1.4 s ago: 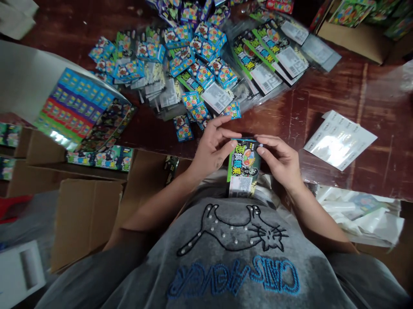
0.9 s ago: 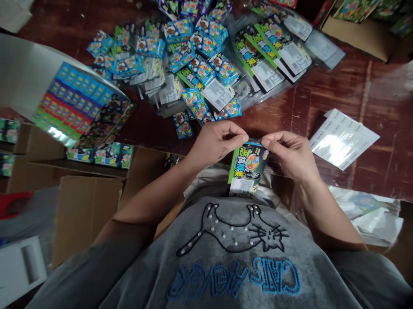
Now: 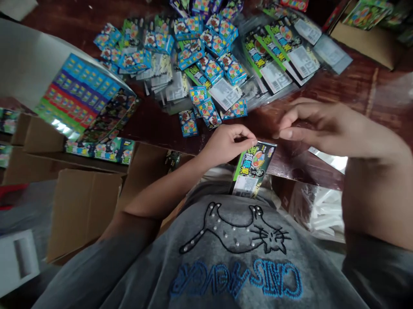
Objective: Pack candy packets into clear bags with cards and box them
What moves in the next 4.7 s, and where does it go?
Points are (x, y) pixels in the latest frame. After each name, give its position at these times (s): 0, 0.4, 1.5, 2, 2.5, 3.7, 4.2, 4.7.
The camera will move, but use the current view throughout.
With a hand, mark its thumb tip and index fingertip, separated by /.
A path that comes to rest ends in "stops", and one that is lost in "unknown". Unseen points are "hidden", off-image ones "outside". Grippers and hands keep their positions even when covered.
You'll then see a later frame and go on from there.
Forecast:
filled clear candy bag with green card: (253, 169) (251, 166) (222, 150) outside hidden hidden hidden hidden
clear bag with green and white card: (214, 86) (214, 86) (214, 86) (214, 86) (214, 86) (224, 104) (246, 145) (257, 165)
left hand: (255, 143)/(255, 143) (251, 144)/(255, 143) (212, 168)/(228, 158) outside (56, 64)/(65, 86) (230, 77)/(234, 76) (255, 148)/(252, 153) (261, 184)/(265, 167)
right hand: (273, 141)/(273, 141) (255, 146)/(260, 136) unknown

